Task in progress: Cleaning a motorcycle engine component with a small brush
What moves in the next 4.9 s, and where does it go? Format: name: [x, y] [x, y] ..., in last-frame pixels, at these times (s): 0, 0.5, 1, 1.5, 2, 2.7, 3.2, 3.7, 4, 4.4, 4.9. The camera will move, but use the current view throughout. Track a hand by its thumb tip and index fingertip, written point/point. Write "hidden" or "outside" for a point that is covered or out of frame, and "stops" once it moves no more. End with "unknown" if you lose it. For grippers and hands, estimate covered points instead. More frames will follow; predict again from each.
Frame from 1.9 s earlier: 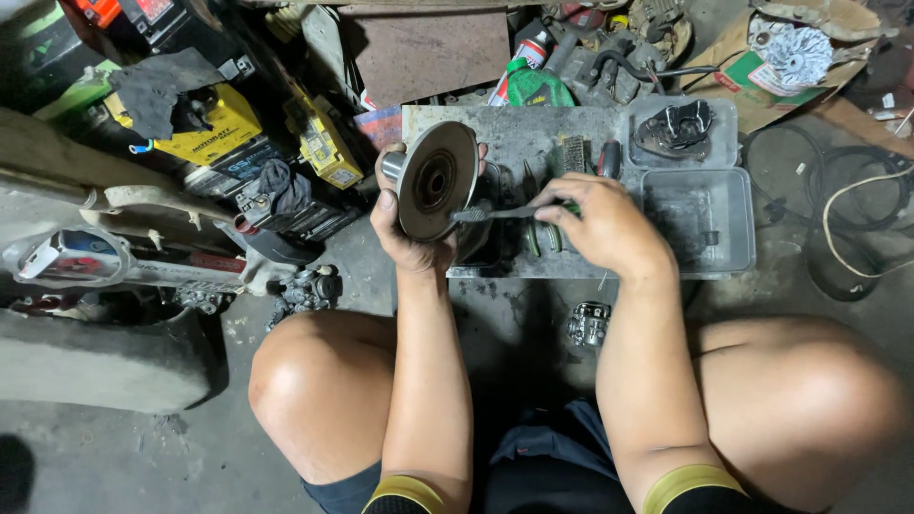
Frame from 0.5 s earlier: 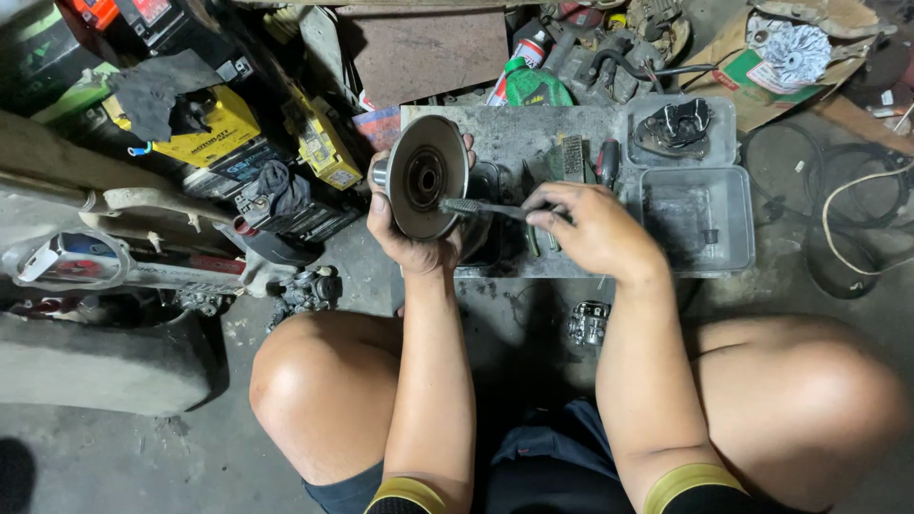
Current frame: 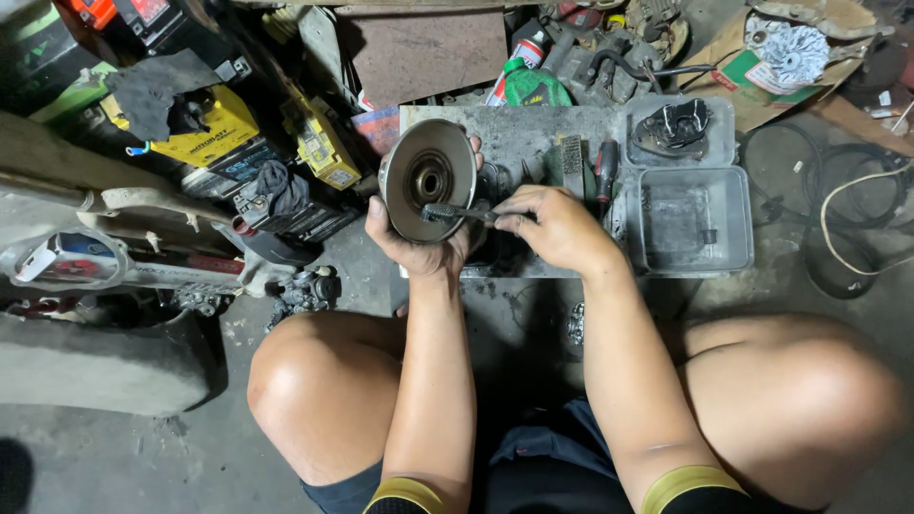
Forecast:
small dark brush with green handle: [483, 216] [484, 204] [461, 227] [476, 208] [491, 221] [513, 190] [500, 221] [511, 192] [503, 202] [524, 184] [518, 190]
left hand: [372, 199]/[390, 155] [375, 194]/[392, 153] [374, 199]/[385, 153] [381, 198]/[385, 150] [372, 201]/[365, 149] [398, 198]/[373, 153] [408, 196]/[380, 150] [399, 197]/[379, 156] [388, 194]/[390, 150] stops
right hand: [503, 224]/[499, 224] [505, 210]/[503, 202] [485, 236]/[482, 241] [503, 215]/[498, 209] [520, 226]/[515, 228] [533, 200]/[532, 186] [527, 230]/[518, 232] [526, 206]/[520, 201] [522, 215]/[517, 213] [545, 197]/[540, 188] [534, 195]/[527, 194]

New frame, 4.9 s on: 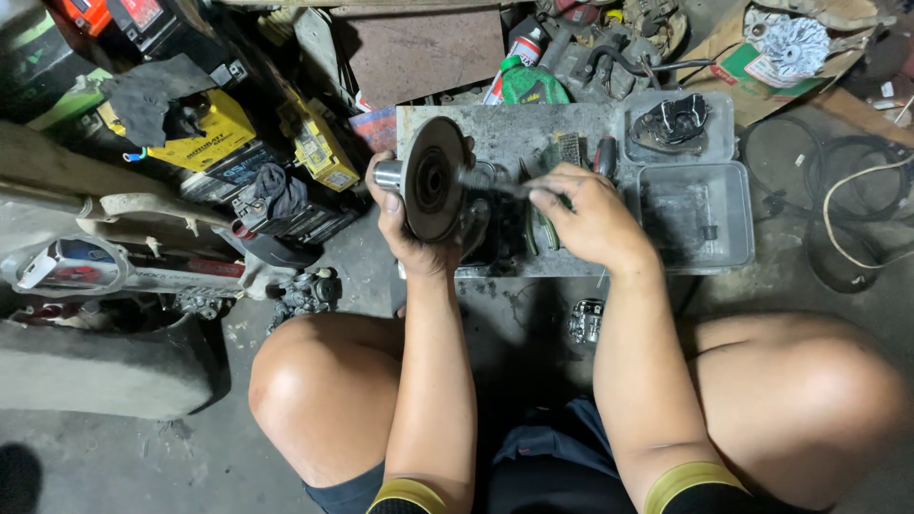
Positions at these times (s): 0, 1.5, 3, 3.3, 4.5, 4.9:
round metal pulley half with shaft: [430, 178] [429, 181] [436, 180] [456, 182] [488, 176] [501, 179]
small dark brush with green handle: [517, 190] [500, 194] [509, 202] [495, 196] [526, 206] [549, 221]
left hand: [391, 196]/[382, 149] [369, 186]/[416, 135] [379, 184]/[412, 141] [397, 182]/[429, 136] [421, 172]/[471, 132] [442, 168]/[496, 133]
right hand: [532, 194]/[526, 194] [515, 204]/[510, 204] [533, 209]/[529, 211] [516, 207]/[513, 207] [553, 212]/[546, 215] [578, 228]/[576, 223]

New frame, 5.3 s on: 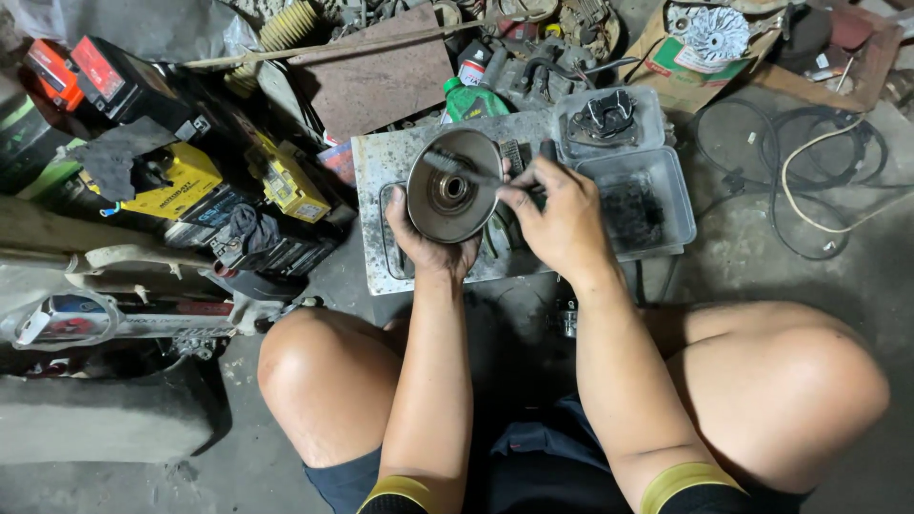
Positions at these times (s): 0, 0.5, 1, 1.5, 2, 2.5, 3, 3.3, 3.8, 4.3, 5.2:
round metal pulley half with shaft: [454, 186] [428, 184] [409, 187] [391, 187] [370, 186] [349, 196] [349, 192] [348, 195] [365, 198] [355, 197] [375, 206]
small dark brush with green handle: [481, 178] [502, 181] [479, 190] [461, 226] [435, 242] [452, 208] [442, 233] [444, 210] [444, 224] [436, 232] [432, 240]
left hand: [388, 190]/[430, 161] [366, 184]/[407, 157] [348, 192]/[388, 157] [341, 200]/[350, 147] [329, 215]/[321, 150] [317, 226]/[305, 170] [319, 220]/[303, 170] [313, 218]/[307, 163] [313, 221]/[316, 160] [306, 217]/[322, 157] [326, 224]/[334, 160]
right hand: [502, 196]/[514, 199] [529, 191]/[531, 192] [500, 196]/[505, 198] [470, 226]/[478, 232] [443, 242]/[454, 249] [467, 212]/[472, 210] [456, 233]/[466, 238] [463, 212]/[466, 209] [453, 225]/[457, 224] [445, 234]/[453, 234] [452, 234]/[460, 239]

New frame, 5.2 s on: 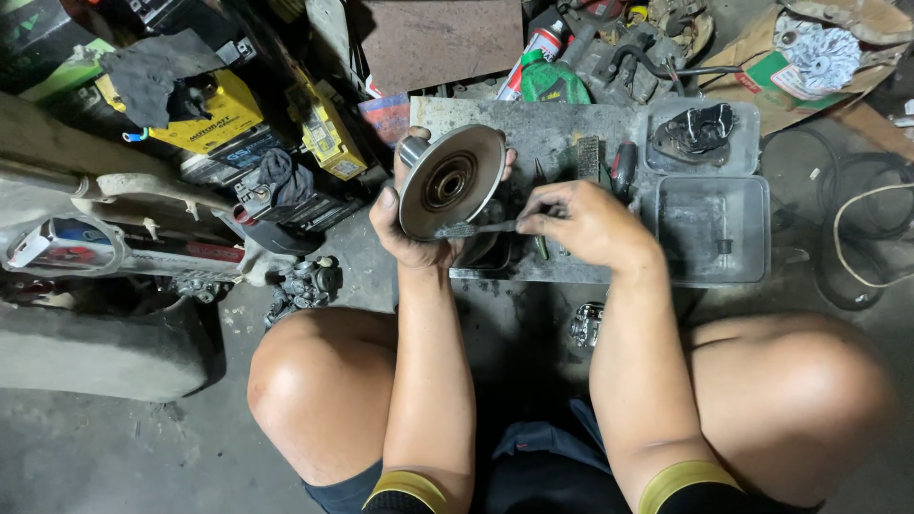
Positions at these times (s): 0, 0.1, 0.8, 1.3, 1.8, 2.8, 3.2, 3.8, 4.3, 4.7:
round metal pulley half with shaft: [450, 183] [450, 183] [450, 177] [447, 172] [448, 169] [477, 191] [477, 196] [482, 202] [481, 202] [474, 191]
small dark brush with green handle: [497, 227] [507, 220] [500, 213] [494, 197] [534, 171] [535, 221] [521, 225] [529, 227] [535, 224] [545, 212]
left hand: [396, 197]/[410, 122] [396, 196]/[411, 120] [401, 194]/[404, 118] [394, 183]/[410, 122] [389, 189]/[391, 118] [428, 209]/[449, 129] [431, 210]/[454, 130] [441, 211]/[466, 128] [443, 209]/[467, 130] [427, 200]/[450, 133]
right hand: [521, 224]/[527, 230] [534, 220]/[536, 223] [520, 214]/[517, 217] [506, 198]/[509, 195] [543, 171]/[547, 166] [553, 221]/[549, 211] [543, 225]/[536, 219] [551, 227]/[544, 222] [559, 226]/[553, 219] [568, 211]/[566, 203]

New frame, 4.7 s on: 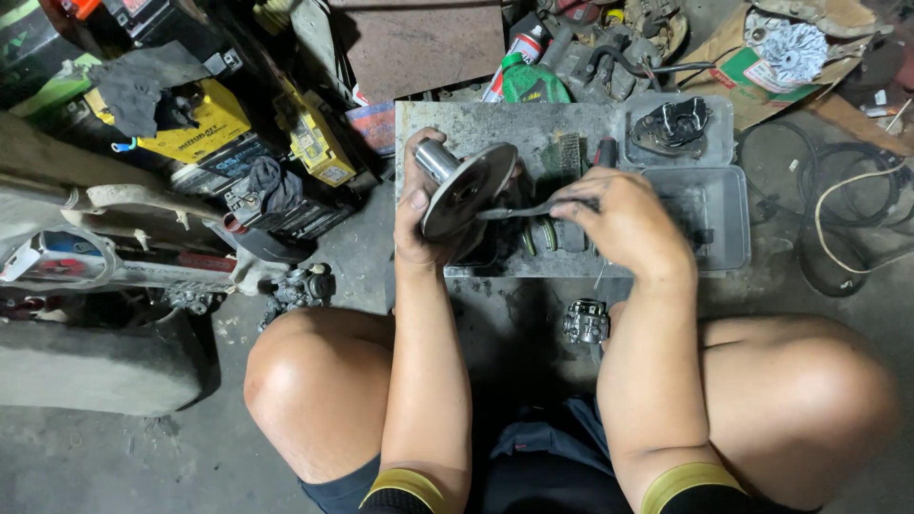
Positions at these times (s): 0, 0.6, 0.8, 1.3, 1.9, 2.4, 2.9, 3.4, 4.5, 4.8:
round metal pulley half with shaft: [466, 188] [428, 178] [421, 178] [432, 169] [449, 172] [443, 169] [454, 169] [456, 171] [450, 174] [456, 179]
small dark brush with green handle: [537, 210] [524, 216] [530, 203] [504, 191] [473, 223] [465, 196] [473, 192] [489, 179] [529, 176] [536, 158]
left hand: [420, 198]/[441, 133] [385, 193]/[412, 129] [368, 187]/[397, 131] [369, 181]/[416, 126] [377, 175]/[436, 126] [373, 178]/[425, 125] [382, 178]/[424, 131] [394, 172]/[431, 128] [393, 167]/[422, 139] [400, 161]/[435, 134]
right hand: [559, 209]/[557, 201] [544, 216]/[541, 209] [553, 204]/[551, 198] [517, 200]/[513, 195] [497, 227]/[496, 239] [490, 210]/[491, 216] [495, 202]/[496, 210] [506, 180]/[511, 186] [541, 180]/[548, 180] [543, 161]/[553, 153]

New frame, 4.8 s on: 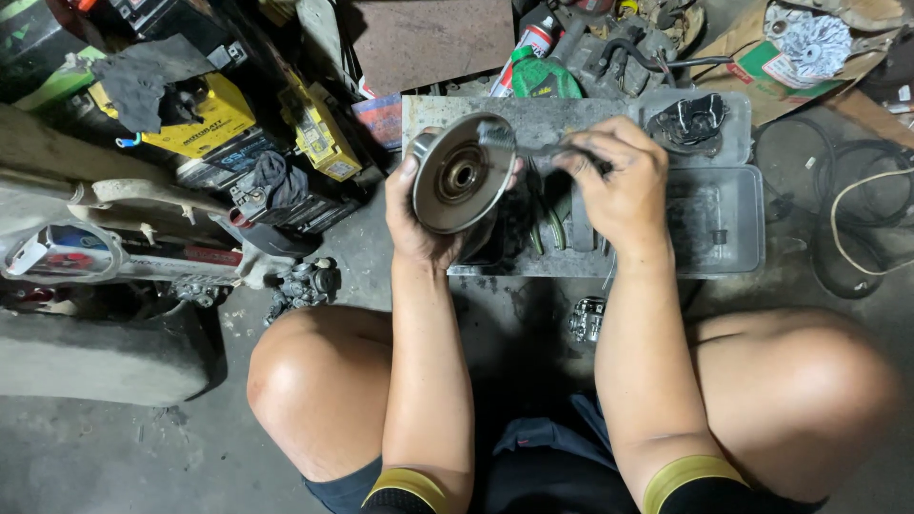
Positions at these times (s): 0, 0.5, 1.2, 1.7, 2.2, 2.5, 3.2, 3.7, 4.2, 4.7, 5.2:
round metal pulley half with shaft: [461, 173] [453, 167] [447, 172] [446, 166] [449, 164] [448, 168] [448, 171] [447, 166] [447, 165] [444, 163] [437, 160]
small dark brush with green handle: [543, 151] [531, 173] [522, 187] [501, 209] [497, 218] [501, 210] [496, 227] [529, 188] [512, 216] [531, 189] [496, 213]
left hand: [404, 153]/[439, 126] [394, 162]/[420, 130] [381, 174]/[413, 110] [380, 168]/[409, 112] [390, 171]/[411, 112] [380, 170]/[422, 116] [395, 180]/[415, 116] [420, 189]/[398, 134] [422, 190]/[398, 133] [407, 182]/[393, 127] [393, 178]/[391, 116]
right hand: [550, 155]/[560, 147] [537, 180]/[543, 179] [531, 195]/[538, 194] [517, 215]/[520, 218] [517, 227]/[515, 229] [518, 219]/[519, 219] [521, 230]/[522, 234] [547, 195]/[550, 195] [532, 228]/[540, 241] [554, 199]/[555, 197] [518, 221]/[514, 234]

